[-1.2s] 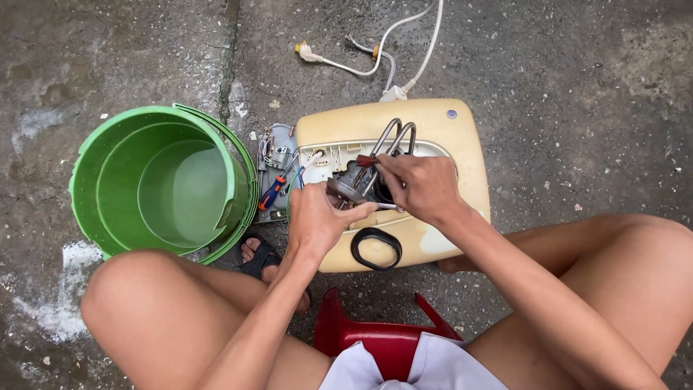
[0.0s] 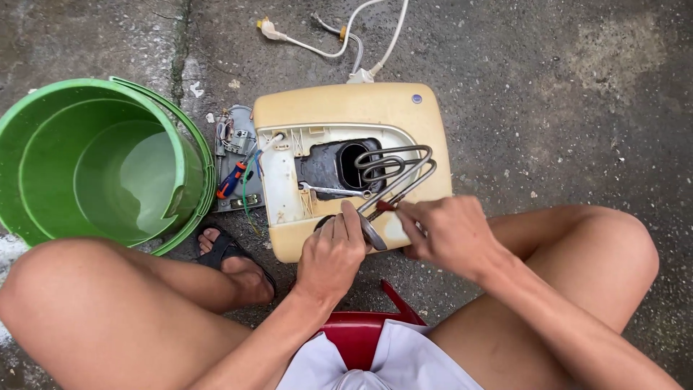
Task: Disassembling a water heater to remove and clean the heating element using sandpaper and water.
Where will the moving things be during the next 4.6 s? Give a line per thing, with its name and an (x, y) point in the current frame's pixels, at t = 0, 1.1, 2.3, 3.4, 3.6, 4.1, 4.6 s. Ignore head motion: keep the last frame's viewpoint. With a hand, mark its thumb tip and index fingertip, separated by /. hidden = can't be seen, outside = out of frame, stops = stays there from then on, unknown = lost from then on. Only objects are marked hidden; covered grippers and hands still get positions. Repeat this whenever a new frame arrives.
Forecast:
metal heating element with round flange: (384, 188) (394, 184) (377, 168) (359, 165) (356, 169) (351, 173) (314, 175)
small reddish-brown sandpaper piece: (386, 206) (404, 190) (380, 170) (366, 160) (346, 182) (347, 178) (321, 185)
left hand: (367, 241)/(347, 205) (378, 235)/(355, 197) (368, 216)/(329, 186) (337, 201)/(310, 150) (336, 211)/(309, 161) (339, 211)/(311, 180) (312, 213)/(271, 194)
right hand: (406, 211)/(406, 210) (414, 210)/(407, 204) (390, 190)/(383, 185) (378, 178)/(373, 169) (359, 197)/(354, 189) (357, 196)/(354, 185) (330, 204)/(329, 188)

